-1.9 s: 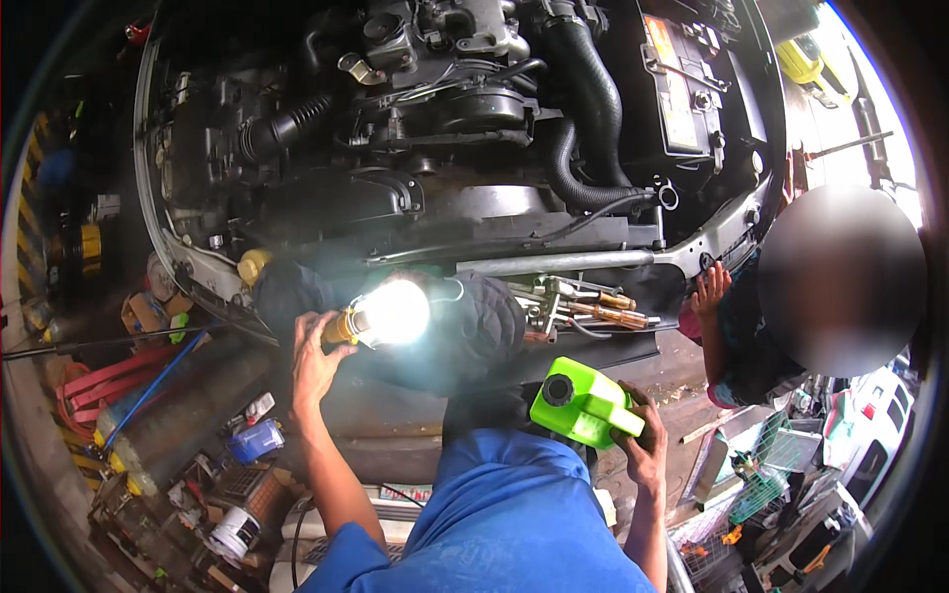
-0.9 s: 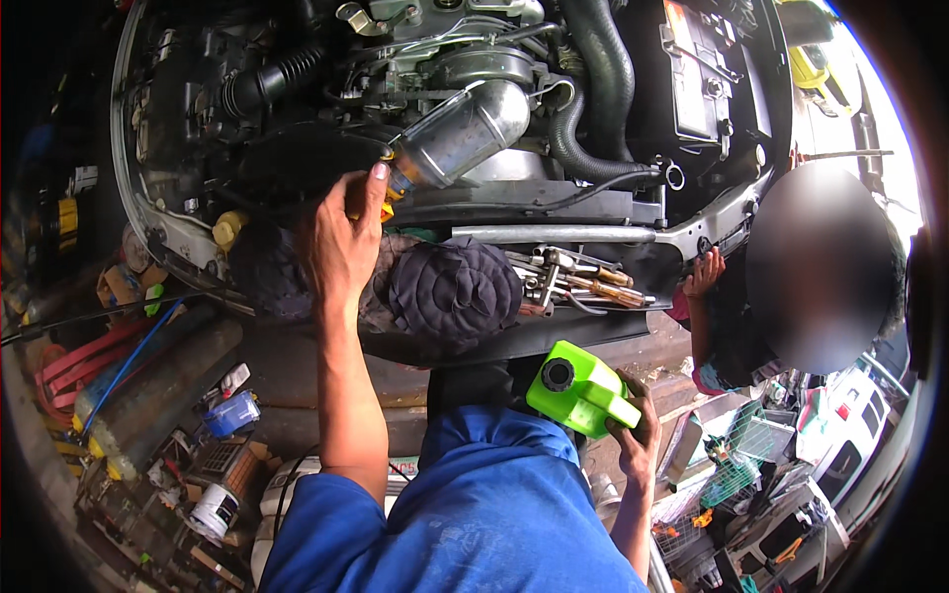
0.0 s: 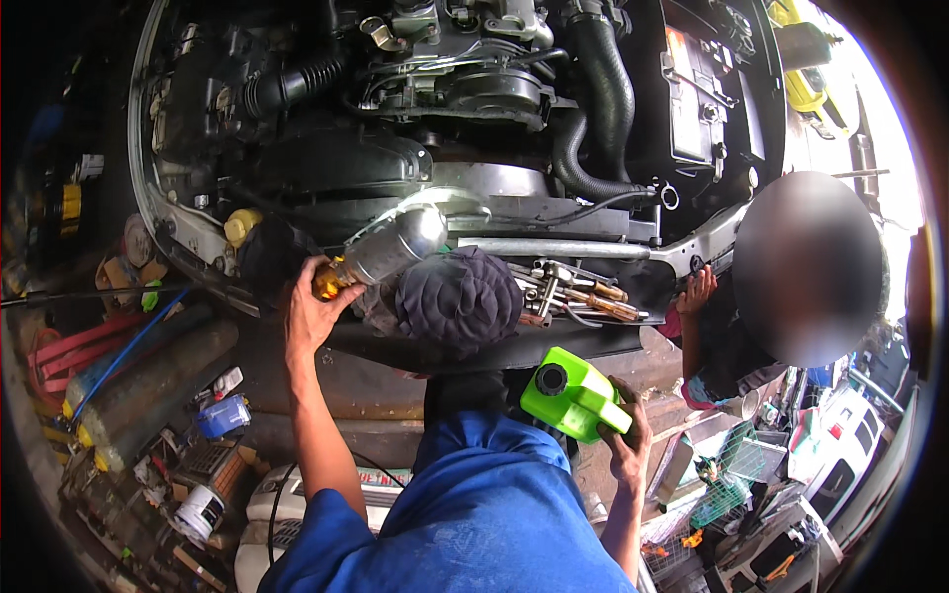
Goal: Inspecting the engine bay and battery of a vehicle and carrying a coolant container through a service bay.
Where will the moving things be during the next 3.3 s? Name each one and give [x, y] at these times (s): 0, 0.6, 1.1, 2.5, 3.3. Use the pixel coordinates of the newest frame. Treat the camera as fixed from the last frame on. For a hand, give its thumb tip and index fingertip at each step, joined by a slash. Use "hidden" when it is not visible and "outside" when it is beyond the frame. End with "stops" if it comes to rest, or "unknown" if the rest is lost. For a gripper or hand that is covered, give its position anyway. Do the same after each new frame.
green coolant jug: [572, 397] [563, 403] [568, 422] [576, 435] [577, 429]
work lamp with yellow handle: [380, 252] [390, 270] [378, 266] stops
left hand: [363, 287]/[330, 260] [354, 264]/[338, 230] [539, 188]/[534, 176] [540, 166]/[538, 162] [536, 321]/[523, 305]
right hand: [601, 426]/[607, 410] [593, 436]/[600, 415] [588, 458]/[598, 438] [587, 470]/[598, 455] [590, 462]/[601, 451]

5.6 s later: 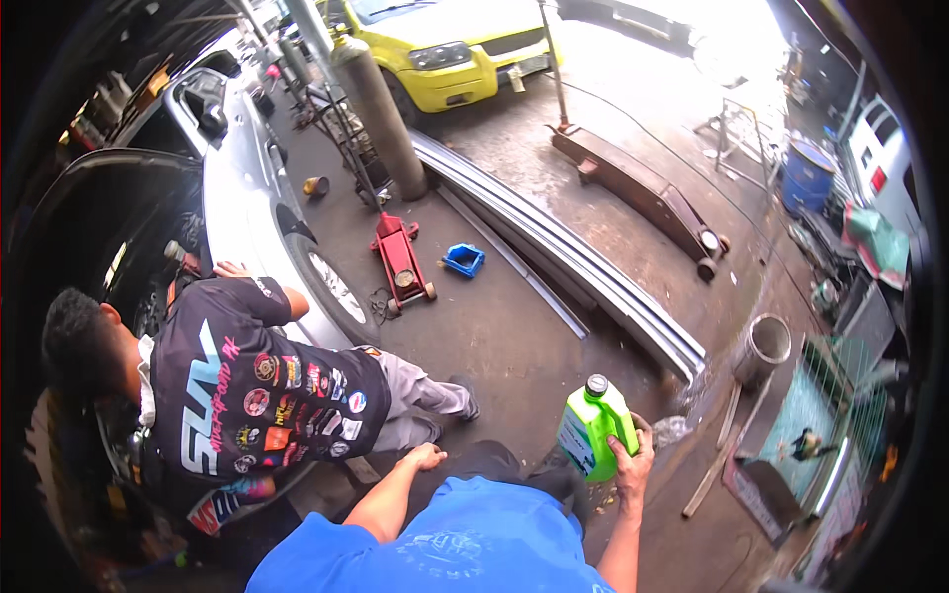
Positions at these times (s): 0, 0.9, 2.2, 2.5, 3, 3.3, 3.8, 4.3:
green coolant jug: [596, 430] [523, 189] [291, 154] [284, 145] [289, 136] [290, 114] [313, 107] [324, 101]
left hand: [450, 451]/[443, 454] [460, 320]/[464, 330] [287, 182]/[290, 187] [274, 166]/[277, 172] [263, 144]/[265, 149] [263, 124]/[265, 129] [281, 132]/[281, 136] [270, 107]/[271, 111]
right hand: [613, 434]/[624, 421] [538, 177]/[540, 178] [293, 148]/[301, 148] [285, 139]/[293, 140] [289, 134]/[297, 133] [292, 113]/[295, 115] [312, 106]/[316, 107] [320, 101]/[327, 101]

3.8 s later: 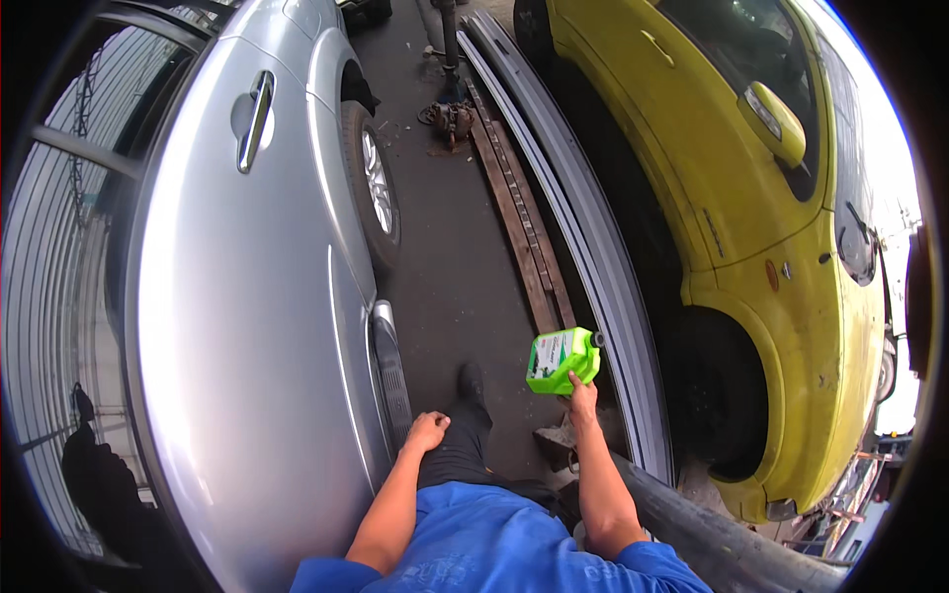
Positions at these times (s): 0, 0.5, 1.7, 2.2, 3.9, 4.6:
green coolant jug: [562, 360] [564, 263] [393, 15] [386, 15] [177, 86] [208, 60]
left hand: [444, 416]/[438, 415] [397, 202]/[400, 213] [341, 7]/[344, 12] outside/[332, 2] [167, 110]/[168, 114] [164, 92]/[164, 97]
right hand: [567, 373]/[569, 368] [557, 256]/[571, 266] [394, 13]/[399, 15] [386, 12]/[390, 14] [175, 81]/[182, 85] [207, 55]/[213, 57]

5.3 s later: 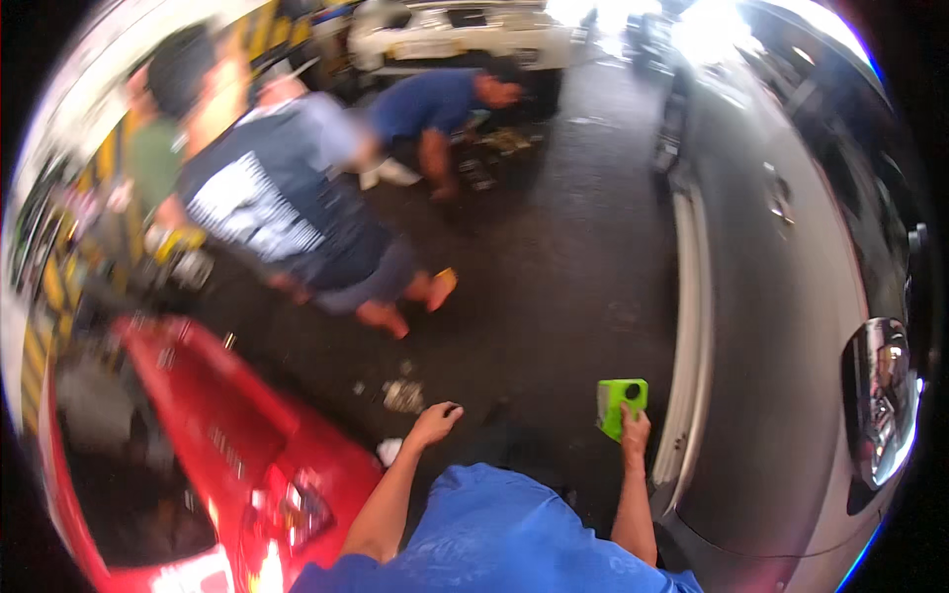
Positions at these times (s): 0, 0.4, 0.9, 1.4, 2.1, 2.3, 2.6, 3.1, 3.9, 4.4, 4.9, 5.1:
green coolant jug: [621, 408] [640, 212] [615, 106] [613, 52] [648, 28] [640, 25] [647, 23] [644, 40] [729, 76] [769, 119] [793, 135] [792, 130]
left hand: [462, 409]/[459, 408] [639, 219]/[622, 231] [614, 99]/[606, 108] [617, 49]/[610, 51] [652, 23]/[649, 26] [645, 21]/[643, 24] [653, 21]/[648, 22] [643, 38]/[640, 39] [726, 69]/[725, 72] [759, 94]/[758, 97] [776, 99]/[774, 101] [783, 99]/[781, 102]
right hand: [623, 401]/[627, 404] [629, 230]/[636, 223] [603, 67]/[594, 75] [604, 10]/[600, 15] outside outside outside [662, 38]/[666, 43] [725, 73]/[727, 76] [769, 117]/[772, 122] [793, 134]/[794, 138] [793, 130]/[793, 132]

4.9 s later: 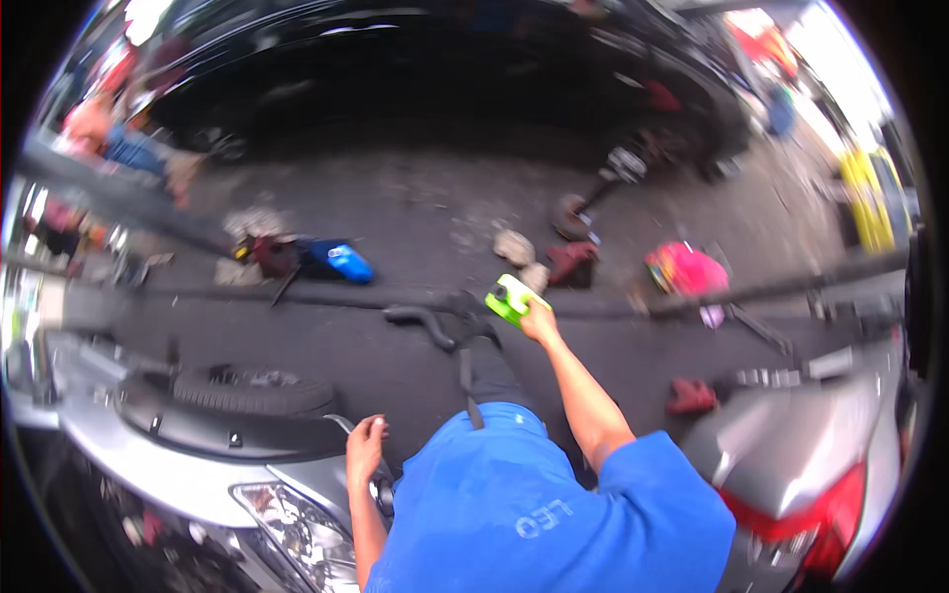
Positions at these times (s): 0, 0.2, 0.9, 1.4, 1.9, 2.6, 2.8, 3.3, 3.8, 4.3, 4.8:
green coolant jug: [513, 299] [444, 258] [192, 282] [153, 265] [109, 300] [85, 276] [74, 285] [62, 290] [77, 261] [66, 270] [60, 279]
left hand: [380, 418]/[383, 416] [359, 365]/[362, 362] [184, 342]/[192, 342] [130, 335]/[138, 336] [98, 319]/[103, 320] [66, 305]/[70, 307] [61, 303]/[64, 305] [54, 299]/[57, 300] [50, 303]/[53, 303] [59, 314]/[62, 315] [56, 319]/[58, 320]
right hand: [527, 314]/[525, 299] [456, 261]/[451, 253] [190, 278]/[194, 268] [151, 262]/[156, 256] [105, 302]/[112, 299] [84, 274]/[87, 270] [73, 285]/[77, 281] [60, 286]/[63, 285] [75, 262]/[78, 257] [65, 270]/[68, 266] [59, 277]/[61, 276]

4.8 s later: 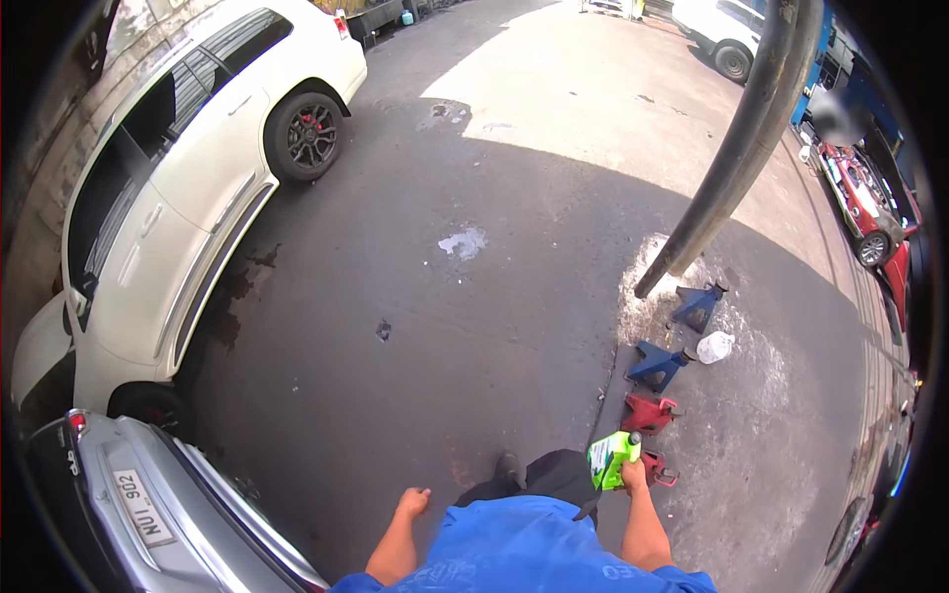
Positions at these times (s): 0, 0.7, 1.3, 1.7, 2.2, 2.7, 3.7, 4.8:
green coolant jug: [612, 460] [638, 191] [642, 163] [656, 94] [656, 80] [665, 67] [666, 45] [670, 27]
small dark metal part: hidden hidden [549, 68] [576, 76] [590, 51] [616, 37] [627, 14] [640, 6]
left hand: [430, 488]/[428, 493] [536, 200]/[533, 210] [554, 62]/[553, 68] [581, 74]/[580, 79] [593, 49]/[592, 53] [620, 36]/[618, 39] [628, 12]/[627, 15] [641, 5]/[640, 7]
right hand: [622, 461]/[623, 456] [639, 190]/[645, 195] [638, 155]/[643, 164] [654, 93]/[660, 98] [655, 77]/[660, 82] [663, 65]/[666, 68] [664, 43]/[665, 46] [672, 26]/[675, 29]

